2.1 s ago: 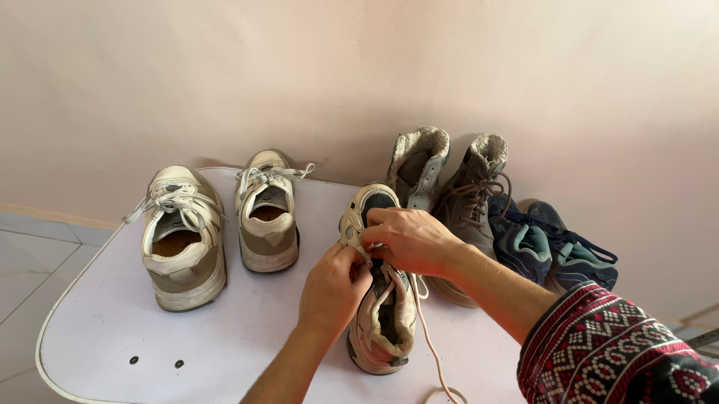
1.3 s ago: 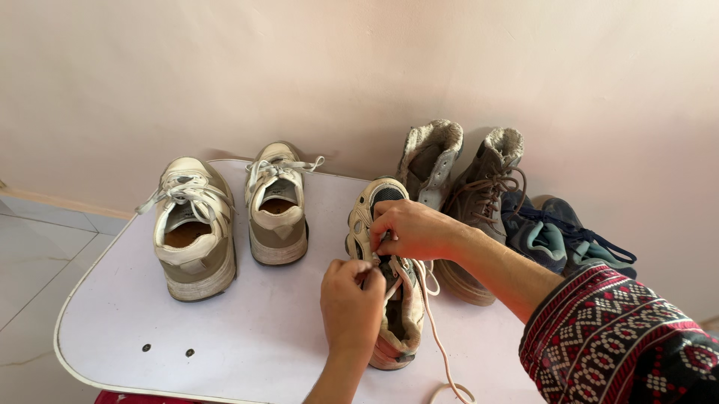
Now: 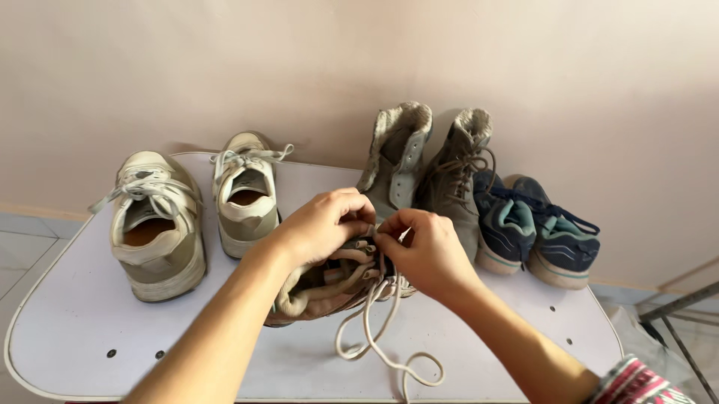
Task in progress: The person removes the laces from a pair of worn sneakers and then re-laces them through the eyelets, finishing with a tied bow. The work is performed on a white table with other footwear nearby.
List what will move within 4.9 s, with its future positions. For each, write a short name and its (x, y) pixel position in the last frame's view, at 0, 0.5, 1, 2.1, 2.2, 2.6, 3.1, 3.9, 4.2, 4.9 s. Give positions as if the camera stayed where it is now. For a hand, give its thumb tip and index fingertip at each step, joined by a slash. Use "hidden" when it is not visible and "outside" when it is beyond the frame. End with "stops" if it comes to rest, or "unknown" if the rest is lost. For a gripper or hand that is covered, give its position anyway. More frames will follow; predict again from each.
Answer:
worn beige and black sneaker: (343, 275) (338, 289) (335, 290) (339, 294) (340, 293) (360, 256) (340, 240) (339, 245) stops
beige shoelace: (374, 320) (372, 334) (363, 337) (360, 342) (364, 340) (363, 314) (339, 289) (335, 304) stops
left hand: (359, 228)/(364, 220) (347, 260)/(356, 255) (325, 247)/(342, 251) (352, 276)/(339, 271) (356, 272)/(341, 269) (354, 218)/(344, 222) (324, 217)/(318, 222) (333, 227)/(327, 229) stops
right hand: (382, 240)/(388, 236) (382, 271)/(382, 260) (375, 266)/(381, 263) (422, 259)/(419, 261) (418, 265)/(414, 268) (436, 256)/(427, 259) (397, 243)/(401, 244) (350, 234)/(353, 229) (346, 234)/(351, 229) (348, 237)/(346, 225)

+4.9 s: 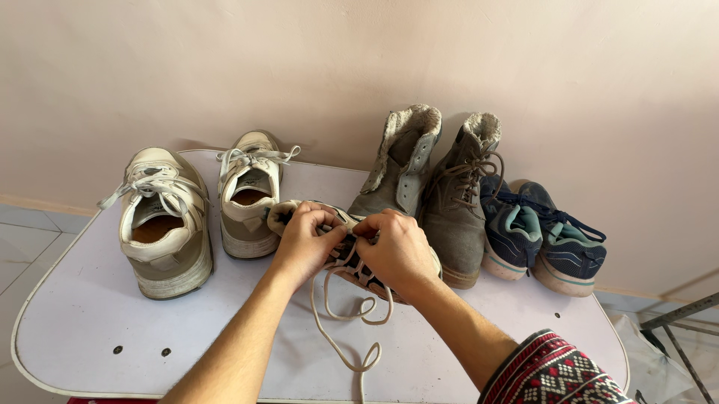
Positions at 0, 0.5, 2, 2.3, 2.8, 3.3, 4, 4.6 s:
left hand: (347, 230)/(340, 233) (346, 231)/(339, 233) (340, 237)/(340, 229) stops
right hand: (362, 241)/(360, 229) (361, 237)/(375, 219) (363, 237)/(379, 225) (362, 237)/(379, 224) (366, 242)/(379, 227) (367, 244)/(381, 229) (364, 253)/(368, 233) (366, 250)/(366, 243)

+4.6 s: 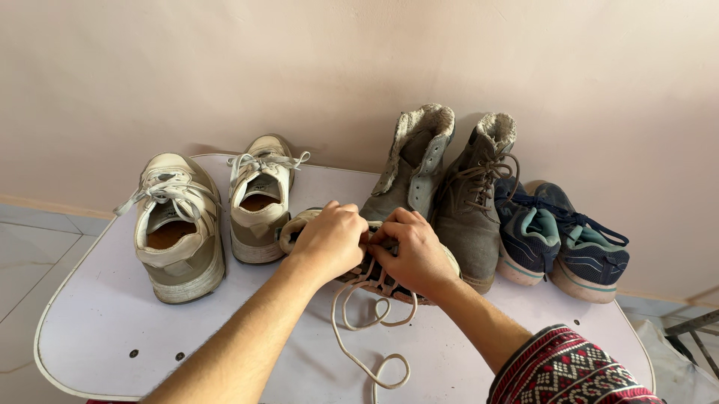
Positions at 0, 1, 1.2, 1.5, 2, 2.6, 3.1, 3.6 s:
worn beige and black sneaker: (366, 254) (365, 257) (365, 257) (365, 256) (363, 256) (358, 261) (382, 265) (386, 251)
beige shoelace: (362, 314) (362, 315) (363, 314) (361, 313) (359, 311) (357, 297) (369, 304) (369, 304)
left hand: (351, 242)/(358, 238) (355, 243)/(363, 241) (350, 239)/(359, 240) (347, 239)/(353, 233) (342, 231)/(337, 232) (264, 151)/(264, 151) (348, 314)/(348, 230) (380, 294)/(368, 249)
right hand: (375, 252)/(374, 245) (371, 254)/(377, 243) (372, 255)/(378, 243) (368, 256)/(378, 241) (365, 252)/(377, 244) (400, 268)/(417, 234) (421, 271)/(438, 277) (392, 259)/(432, 216)

